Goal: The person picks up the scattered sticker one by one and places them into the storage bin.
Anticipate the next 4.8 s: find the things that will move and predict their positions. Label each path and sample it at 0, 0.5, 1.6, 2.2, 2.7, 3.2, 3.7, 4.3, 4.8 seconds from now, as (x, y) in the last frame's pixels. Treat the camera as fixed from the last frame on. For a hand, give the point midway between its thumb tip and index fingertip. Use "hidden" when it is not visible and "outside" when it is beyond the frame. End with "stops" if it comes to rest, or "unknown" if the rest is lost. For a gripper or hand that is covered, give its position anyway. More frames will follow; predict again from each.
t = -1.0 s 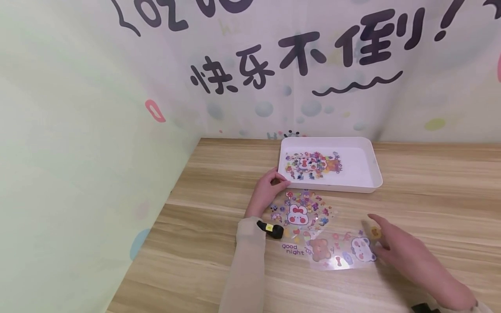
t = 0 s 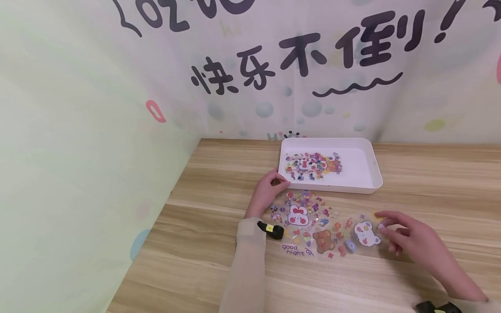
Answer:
clear sticker sheet with brown and white bears: (348, 237) (349, 230) (348, 207) (345, 189) (338, 178) (338, 171) (337, 169) (334, 165) (334, 160)
right hand: (375, 221) (380, 216) (385, 193) (377, 188) (369, 180) (366, 176) (370, 172) (366, 167) (366, 160)

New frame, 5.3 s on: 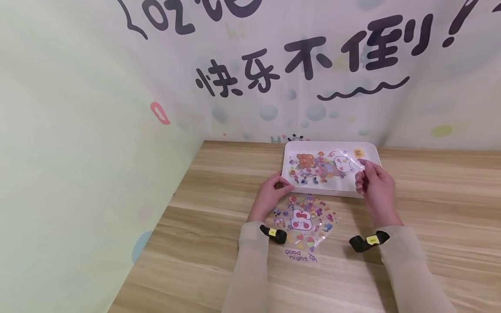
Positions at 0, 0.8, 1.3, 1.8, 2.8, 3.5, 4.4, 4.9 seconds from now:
clear sticker sheet with brown and white bears: (330, 162) (324, 155) (318, 157) (321, 157) (320, 165) stops
right hand: (362, 163) (354, 156) (348, 158) (347, 161) (340, 165) (339, 168) (337, 170) (342, 167)

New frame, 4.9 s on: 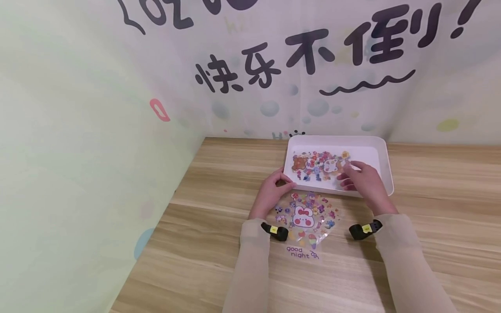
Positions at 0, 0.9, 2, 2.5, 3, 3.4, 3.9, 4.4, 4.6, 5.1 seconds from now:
right hand: (345, 164) (347, 162) (336, 167) (333, 173) (338, 187) (338, 190) (333, 195) (327, 207) (326, 212) (325, 219)

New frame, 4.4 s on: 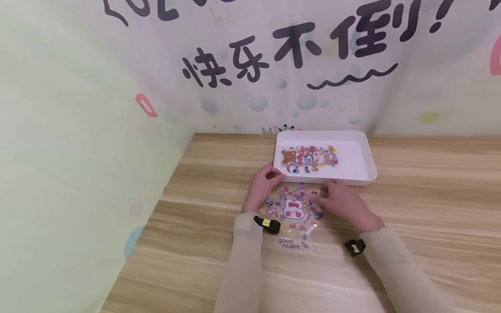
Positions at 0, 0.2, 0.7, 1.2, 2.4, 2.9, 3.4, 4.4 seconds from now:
clear bunny "good night" sticker sheet: (294, 217) (294, 217) (294, 217) (297, 216) (308, 216) (312, 213) (317, 207) (333, 185)
right hand: (316, 199) (315, 204) (314, 211) (313, 210) (313, 205) (318, 198) (325, 190) (349, 169)

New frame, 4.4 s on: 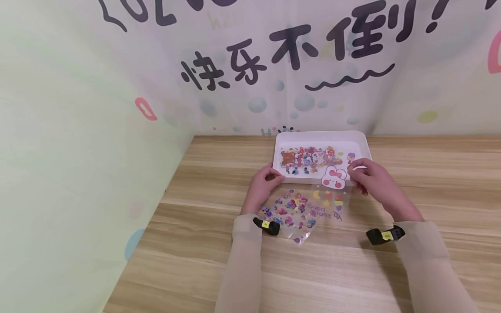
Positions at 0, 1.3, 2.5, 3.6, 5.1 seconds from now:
clear bunny "good night" sticker sheet: (332, 186) (336, 164) (325, 153) (312, 141) (306, 154)
right hand: (347, 170) (358, 163) (342, 160) (325, 150) (314, 162)

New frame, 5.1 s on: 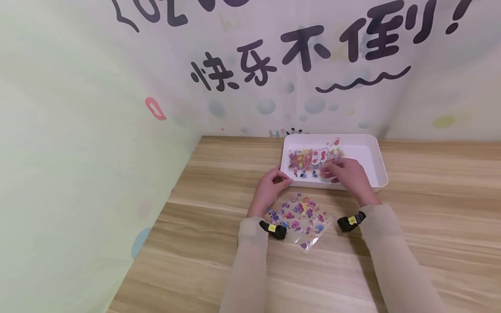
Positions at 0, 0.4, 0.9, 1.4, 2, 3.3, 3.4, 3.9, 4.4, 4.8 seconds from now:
right hand: (323, 166) (325, 167) (332, 156) (336, 155) (340, 159) (344, 163) (343, 164) (342, 168) stops

